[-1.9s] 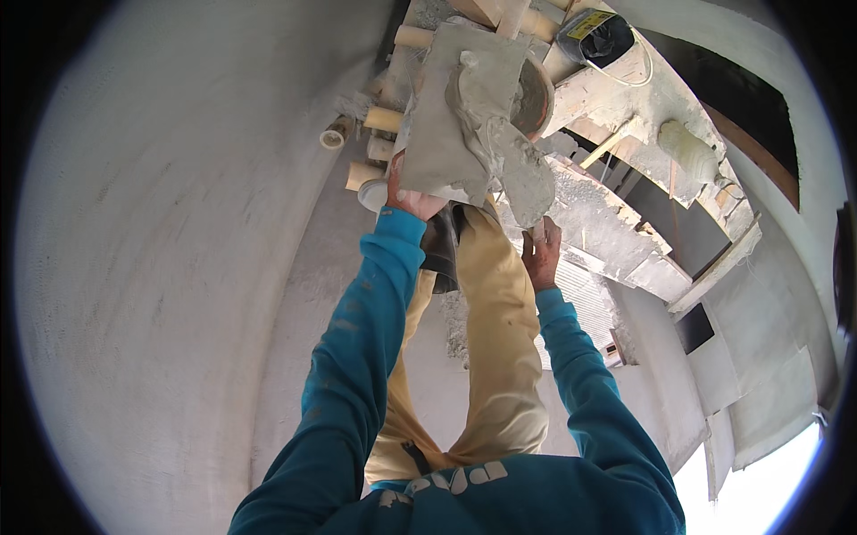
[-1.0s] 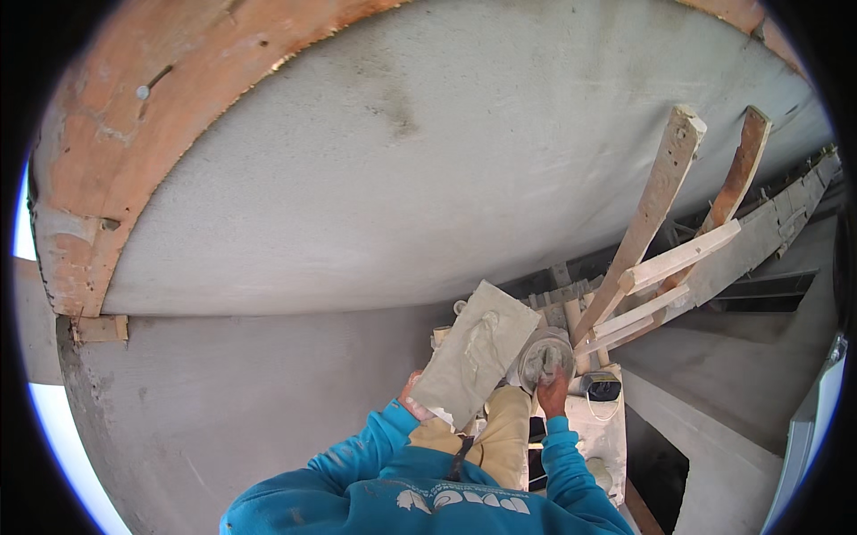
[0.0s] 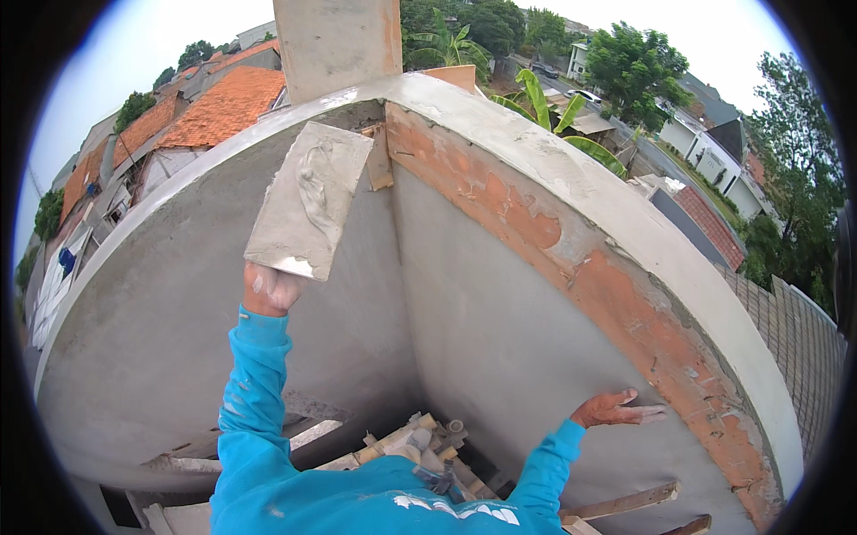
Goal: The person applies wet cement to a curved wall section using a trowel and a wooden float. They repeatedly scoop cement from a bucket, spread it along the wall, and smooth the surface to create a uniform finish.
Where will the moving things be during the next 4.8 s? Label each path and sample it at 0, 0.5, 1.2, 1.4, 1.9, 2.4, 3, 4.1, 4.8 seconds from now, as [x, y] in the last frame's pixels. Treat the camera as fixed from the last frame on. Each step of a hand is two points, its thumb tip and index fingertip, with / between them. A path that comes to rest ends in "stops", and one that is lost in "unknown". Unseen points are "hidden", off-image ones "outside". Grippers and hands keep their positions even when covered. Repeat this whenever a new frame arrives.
wooden plastering float: [309, 199] [385, 69] [532, 139] [590, 178] [737, 196] [406, 277] [601, 329] [429, 82] [455, 97]
left hand: [265, 224]/[287, 203] [364, 55]/[374, 62] [511, 139]/[504, 115] [569, 175]/[557, 155] [722, 198]/[702, 180] [354, 321]/[385, 279] [421, 314]/[432, 299] [294, 123]/[282, 117] [292, 124]/[283, 122]
right hand: [638, 392]/[663, 408] [624, 409]/[634, 423] [628, 394]/[648, 411] [628, 389]/[653, 407] [630, 401]/[664, 409] [539, 367]/[524, 334] [641, 356]/[617, 320] [443, 82]/[428, 63] [462, 99]/[448, 83]

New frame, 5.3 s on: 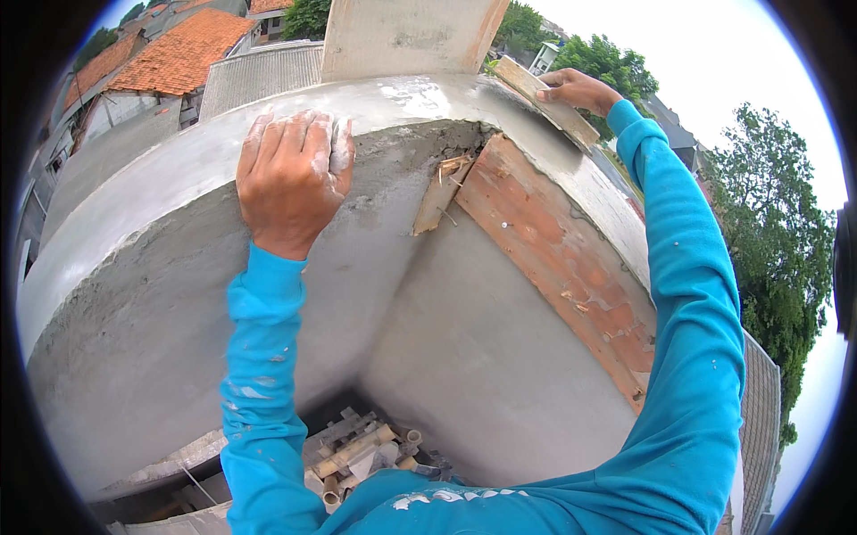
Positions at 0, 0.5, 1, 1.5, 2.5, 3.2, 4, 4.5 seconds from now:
wooden plastering float: [542, 103] [504, 111] [525, 123] [507, 72] [620, 214] [727, 377] [712, 373] [716, 396]
left hand: [336, 128]/[324, 118] [337, 124]/[316, 120] [330, 126]/[315, 120] [332, 128]/[321, 119] [325, 120]/[306, 115] [315, 111]/[292, 108] [303, 108]/[280, 101] [307, 112]/[286, 102]
right hand: [534, 95]/[532, 85] [506, 117]/[488, 88] [524, 118]/[512, 87] [511, 75]/[485, 58] [648, 217]/[608, 196] [738, 382]/[725, 364] [716, 385]/[717, 340] [723, 366]/[718, 374]

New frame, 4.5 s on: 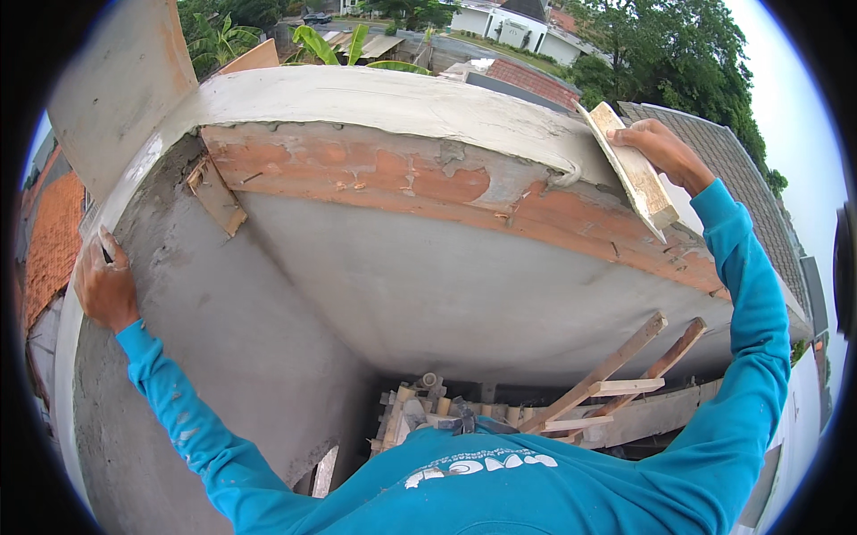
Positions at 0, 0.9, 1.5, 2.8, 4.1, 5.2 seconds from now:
wooden plastering float: [629, 170] [298, 43] [413, 112] [472, 104] [575, 142] [690, 213]
right hand: [608, 133]/[618, 147] [249, 48]/[252, 51] [431, 116]/[400, 76] [507, 105]/[456, 85] [555, 105]/[566, 119] [684, 183]/[685, 199]

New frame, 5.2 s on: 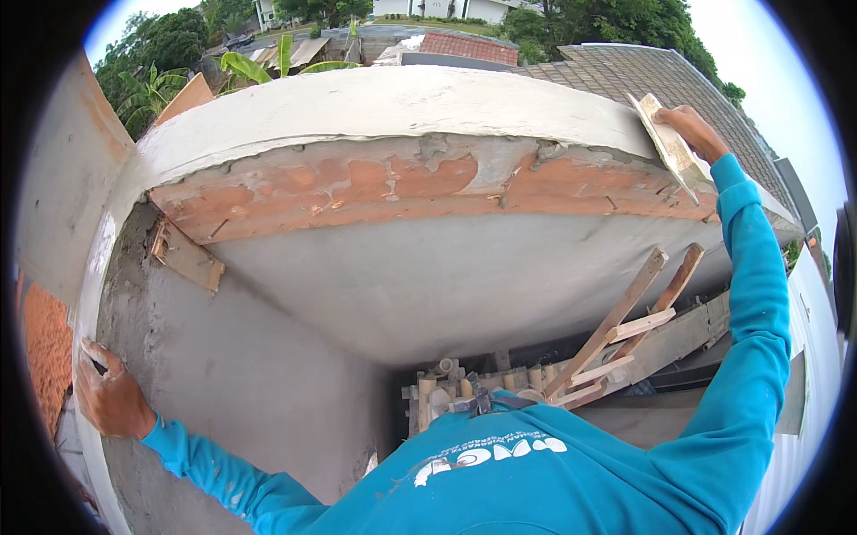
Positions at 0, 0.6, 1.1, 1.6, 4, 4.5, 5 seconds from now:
wooden plastering float: [669, 144] [234, 106] outside [724, 138] [372, 108] [535, 90] [705, 150]
right hand: [657, 116]/[661, 131] [212, 80]/[220, 91] outside [722, 107]/[717, 116] [338, 82]/[357, 79] [518, 77]/[531, 63] [703, 143]/[709, 135]

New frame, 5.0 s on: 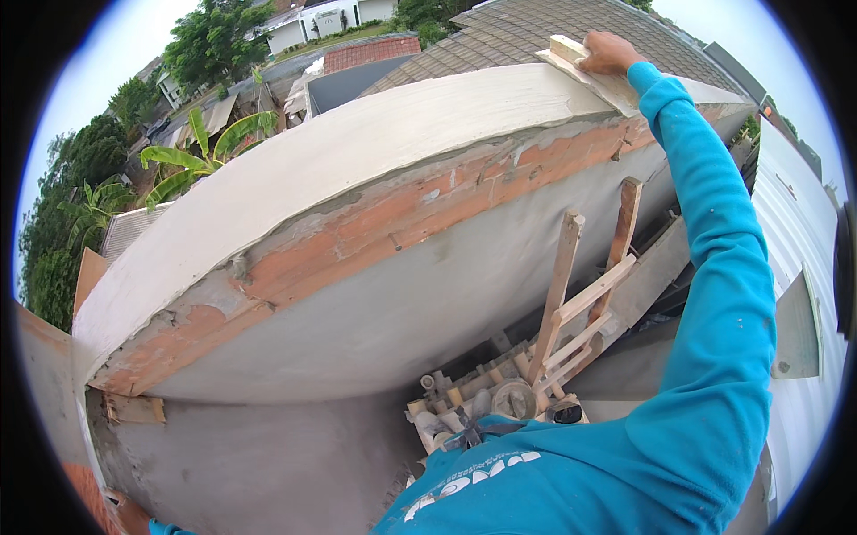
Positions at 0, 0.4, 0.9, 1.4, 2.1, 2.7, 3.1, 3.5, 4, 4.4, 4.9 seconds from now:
wooden plastering float: [589, 74] [666, 73] [611, 81] [375, 124] [113, 278] [48, 271] [65, 308] [72, 335] [74, 298] [76, 326] [108, 292]
right hand: [581, 66]/[589, 52] [662, 63]/[669, 64] [591, 64]/[600, 63] [319, 115]/[358, 89] [92, 287]/[101, 271] [60, 311]/[60, 294] [62, 311]/[58, 302] [74, 328]/[69, 331] [72, 286]/[65, 292] [71, 317]/[67, 320] [103, 276]/[93, 283]

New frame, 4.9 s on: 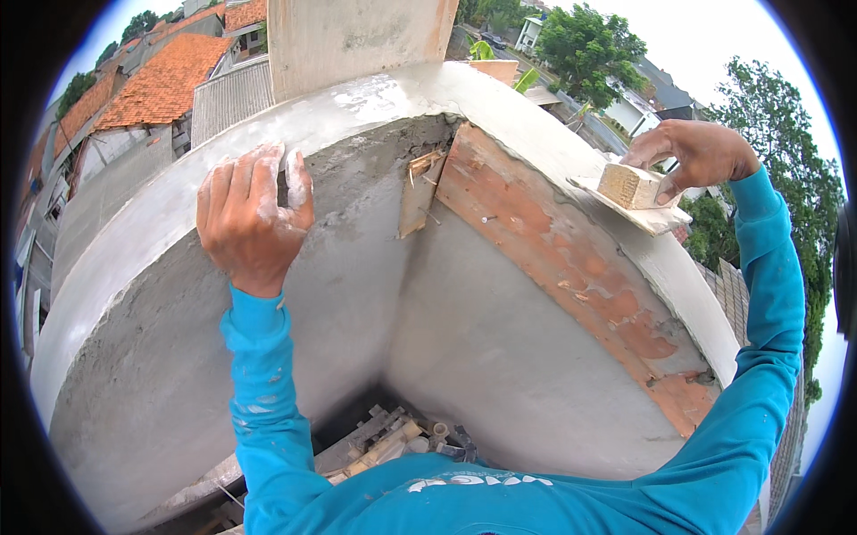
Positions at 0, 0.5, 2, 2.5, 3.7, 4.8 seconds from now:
wooden plastering float: [632, 197] [490, 58] [698, 123] [493, 74] [453, 103] [460, 88]
left hand: [285, 159]/[278, 151] [289, 163]/[275, 151] [288, 152]/[275, 148] [297, 153]/[281, 151] [307, 147]/[288, 150] [293, 154]/[280, 146]
right hand: [663, 204]/[623, 161] [496, 58]/[463, 39] [700, 114]/[666, 81] [458, 57]/[481, 58] [414, 91]/[443, 81] [441, 71]/[462, 55]

